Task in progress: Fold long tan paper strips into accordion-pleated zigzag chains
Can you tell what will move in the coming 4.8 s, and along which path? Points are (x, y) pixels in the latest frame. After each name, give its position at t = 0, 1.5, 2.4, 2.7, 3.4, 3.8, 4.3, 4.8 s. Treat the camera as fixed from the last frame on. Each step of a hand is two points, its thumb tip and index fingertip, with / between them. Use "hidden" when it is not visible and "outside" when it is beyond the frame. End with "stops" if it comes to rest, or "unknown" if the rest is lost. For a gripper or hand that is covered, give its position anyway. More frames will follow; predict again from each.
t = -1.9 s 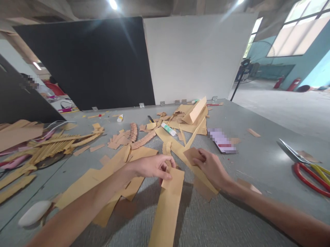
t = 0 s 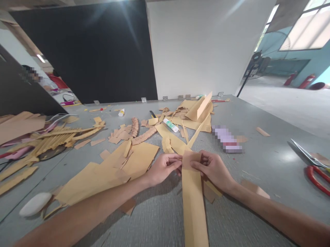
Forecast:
small brown paper square: (191, 161) (190, 166) (200, 152) stops
left hand: (186, 163)/(189, 161) (186, 167)/(187, 168) (182, 161)/(185, 162) (185, 165)/(185, 173) (191, 178)/(188, 186) (191, 182)/(185, 189) (192, 184)/(184, 191) (191, 181)/(182, 186)
right hand: (191, 162)/(199, 165) (192, 160)/(195, 169) (191, 165)/(196, 175) (190, 164)/(197, 174) (188, 167)/(186, 173) (187, 165)/(187, 172) (189, 163)/(191, 172) (190, 164)/(189, 168)

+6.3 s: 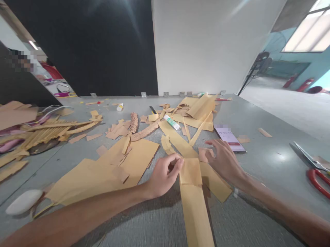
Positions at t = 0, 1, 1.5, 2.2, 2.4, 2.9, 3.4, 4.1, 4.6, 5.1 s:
small brown paper square: (206, 154) (191, 158) (189, 160) (190, 158) (189, 159) (190, 159) (190, 160) (200, 150) (195, 141) (195, 141)
left hand: (183, 161)/(178, 171) (187, 164)/(185, 156) (187, 163)/(185, 152) (185, 162)/(183, 149) (185, 162)/(183, 149) (185, 162)/(183, 149) (184, 157)/(183, 152) (183, 156)/(185, 164) (185, 159)/(184, 166) (185, 162)/(182, 157)
right hand: (208, 150)/(206, 146) (197, 160)/(198, 148) (193, 163)/(197, 152) (193, 161)/(197, 165) (193, 162)/(197, 165) (193, 161)/(197, 165) (193, 162)/(197, 166) (207, 149)/(204, 149) (194, 164)/(194, 170) (192, 165)/(197, 172)

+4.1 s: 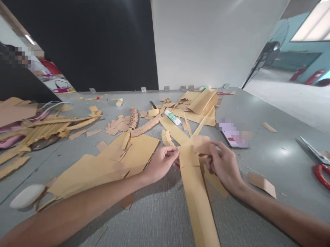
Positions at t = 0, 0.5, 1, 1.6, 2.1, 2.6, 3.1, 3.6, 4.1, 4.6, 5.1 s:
long tan paper strip: (197, 202) (198, 203) (196, 204) (193, 204) (191, 202) (189, 201) (188, 202) (188, 204) (189, 202) (193, 204) (194, 204)
small brown paper square: (202, 145) (196, 136) (196, 136) (196, 136) (196, 136) (200, 144) (206, 144) (192, 159) stops
left hand: (183, 151)/(186, 159) (186, 155)/(184, 161) (186, 158)/(182, 152) (188, 162)/(190, 154) (188, 162)/(189, 147) (189, 165)/(190, 147) (189, 167)/(193, 148) (190, 169)/(191, 143) (187, 161)/(186, 140) (189, 162)/(192, 150) (189, 162)/(193, 150)
right hand: (209, 144)/(205, 145) (195, 159)/(195, 165) (193, 160)/(198, 167) (194, 160)/(194, 152) (201, 149)/(199, 142) (204, 150)/(197, 153) (208, 145)/(210, 152) (199, 157)/(195, 153) (195, 156)/(195, 148) (193, 158)/(196, 153) (194, 158)/(196, 156)

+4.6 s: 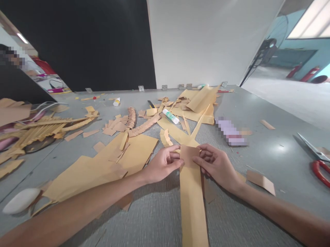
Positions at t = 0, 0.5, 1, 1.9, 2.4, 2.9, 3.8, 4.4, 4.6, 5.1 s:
long tan paper strip: (193, 204) (193, 204) (194, 204) (193, 205) (197, 210) (205, 208) (207, 207) (200, 206) (199, 206) (204, 204)
small brown paper square: (190, 156) (190, 156) (193, 158) (208, 155) (209, 150) stops
left hand: (188, 162)/(190, 149) (188, 162)/(191, 149) (190, 167)/(196, 163) (187, 158)/(189, 164) (187, 162)/(190, 165) (181, 159)/(181, 164) (177, 159)/(180, 163) (188, 164)/(177, 172) (187, 163)/(175, 171) (202, 197)/(203, 172)
right hand: (192, 158)/(195, 153) (193, 158)/(195, 155) (198, 155)/(198, 165) (200, 152)/(194, 147) (194, 163)/(189, 164) (204, 153)/(203, 156) (204, 158)/(202, 162) (198, 161)/(192, 160) (198, 160)/(193, 160) (210, 149)/(204, 148)

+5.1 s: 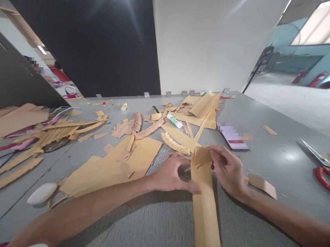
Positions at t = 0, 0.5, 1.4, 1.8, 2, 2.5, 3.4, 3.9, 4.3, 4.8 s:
long tan paper strip: (205, 202) (221, 145) (156, 171) (154, 171) (154, 171) (154, 170) (154, 170) (153, 167) (153, 167) (150, 154)
left hand: (204, 196)/(205, 173) (172, 151)/(178, 156) (183, 175)/(189, 172) (184, 176)/(192, 170) (183, 175)/(191, 170) (184, 175)/(193, 167) (185, 174)/(192, 166) (188, 173)/(192, 168) (188, 173)/(192, 168) (181, 166)/(182, 170)
right hand: (211, 152)/(206, 151) (225, 140)/(216, 143) (202, 169)/(193, 166) (205, 187)/(193, 165) (206, 190)/(193, 166) (204, 190)/(192, 165) (207, 190)/(194, 166) (205, 192)/(192, 169) (206, 192)/(193, 169) (211, 184)/(197, 168)

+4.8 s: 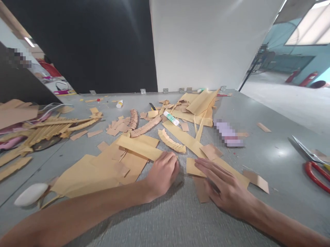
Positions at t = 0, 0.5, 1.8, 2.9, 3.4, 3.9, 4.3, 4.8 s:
small folded tan paper piece: (195, 167) (197, 166) (187, 167) (188, 166) (187, 166) (188, 171) (189, 168) (185, 163)
left hand: (178, 163)/(179, 167) (179, 162)/(183, 161) (182, 157)/(187, 156) (188, 160)/(191, 164) (188, 160)/(191, 161) (189, 165)/(190, 171) (188, 162)/(189, 168) (186, 157)/(187, 159)
right hand: (207, 181)/(193, 165) (206, 174)/(198, 164) (195, 166)/(189, 161) (191, 164)/(189, 164) (192, 163)/(188, 163) (189, 169)/(189, 171) (193, 162)/(188, 167) (196, 170)/(187, 169)

